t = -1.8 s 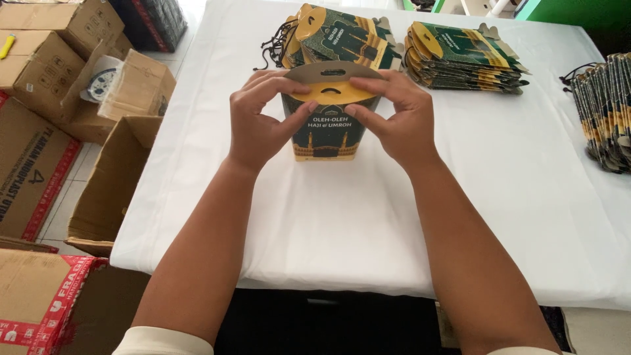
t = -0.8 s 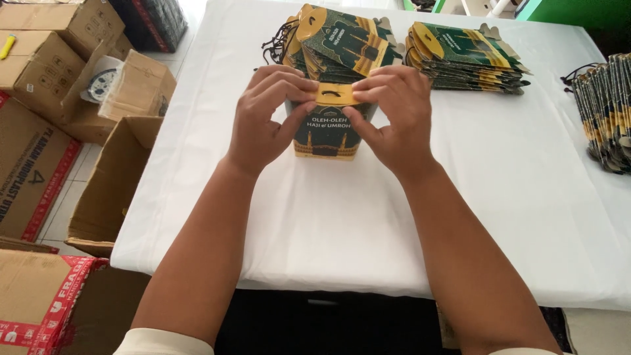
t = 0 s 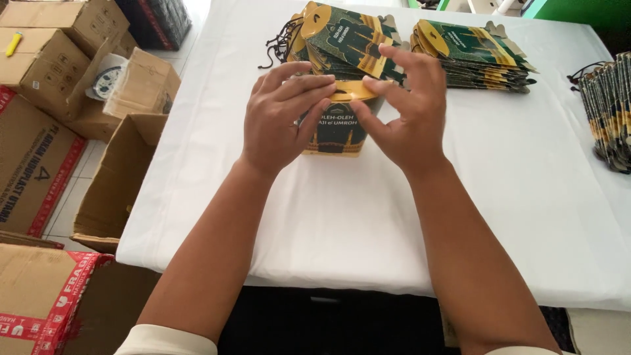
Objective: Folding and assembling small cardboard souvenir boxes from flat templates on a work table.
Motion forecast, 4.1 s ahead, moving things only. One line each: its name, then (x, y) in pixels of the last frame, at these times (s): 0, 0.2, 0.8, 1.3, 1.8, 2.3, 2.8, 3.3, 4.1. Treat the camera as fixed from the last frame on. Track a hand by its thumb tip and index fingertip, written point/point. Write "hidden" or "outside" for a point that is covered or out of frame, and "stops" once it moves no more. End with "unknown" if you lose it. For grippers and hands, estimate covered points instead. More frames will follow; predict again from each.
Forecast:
green and gold cardboard souvenir box: (336, 117) (334, 109) (121, 75) hidden hidden hidden hidden hidden hidden
green and gold cardboard souvenir box: (351, 38) (351, 38) (351, 38) (351, 38) (351, 38) (354, 39) (362, 97) (347, 87) (345, 93)
left hand: (328, 96)/(335, 86) (339, 116)/(301, 41) (103, 113)/(90, 66) (72, 103)/(64, 101) (330, 134)/(328, 113) (317, 123)/(326, 113) (294, 74)/(310, 62) (330, 95)/(325, 83) (356, 122)/(315, 57)
right hand: (352, 96)/(365, 85) (346, 114)/(369, 77) (325, 134)/(335, 76) (327, 142)/(329, 110) (359, 81)/(366, 40) (412, 70)/(395, 69) (393, 78)/(408, 57) (351, 87)/(354, 93) (360, 95)/(379, 52)

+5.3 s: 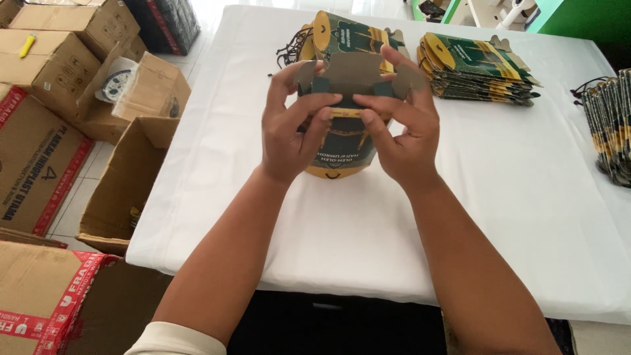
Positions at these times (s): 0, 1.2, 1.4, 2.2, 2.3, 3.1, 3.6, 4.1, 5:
green and gold cardboard souvenir box: (342, 116) (339, 114) (338, 113) (343, 108) (344, 107) (349, 104) (336, 115) (335, 114) (351, 91)
left hand: (326, 107)/(336, 96) (338, 123)/(339, 103) (333, 125)/(332, 98) (340, 126)/(333, 118) (329, 123)/(327, 106) (354, 130)/(348, 87) (340, 132)/(346, 114) (338, 126)/(328, 123) (327, 107)/(312, 82)
right hand: (367, 107)/(357, 98) (346, 131)/(354, 98) (341, 132)/(340, 107) (335, 126)/(337, 117) (331, 129)/(346, 116) (359, 123)/(355, 103) (354, 130)/(357, 119) (350, 126)/(346, 118) (396, 101)/(397, 72)

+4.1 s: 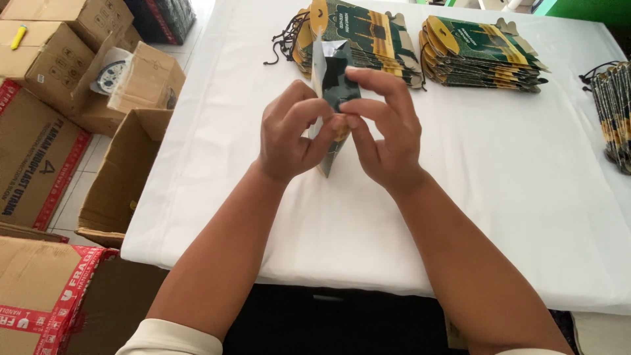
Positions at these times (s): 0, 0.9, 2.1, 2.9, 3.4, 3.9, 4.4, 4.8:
green and gold cardboard souvenir box: (334, 103) (350, 78) (364, 93) (337, 89) (338, 95) (334, 92) (325, 84) (338, 78)
left hand: (337, 115)/(326, 112) (325, 95)/(309, 68) (350, 115)/(317, 118) (338, 102)/(341, 80) (337, 108)/(347, 95) (340, 107)/(336, 105) (331, 95)/(327, 92) (331, 94)/(326, 51)
right hand: (350, 114)/(346, 106) (399, 87)/(400, 56) (363, 104)/(367, 110) (372, 97)/(357, 71) (358, 104)/(359, 85) (353, 101)/(348, 77) (344, 107)/(345, 88) (364, 92)/(366, 69)

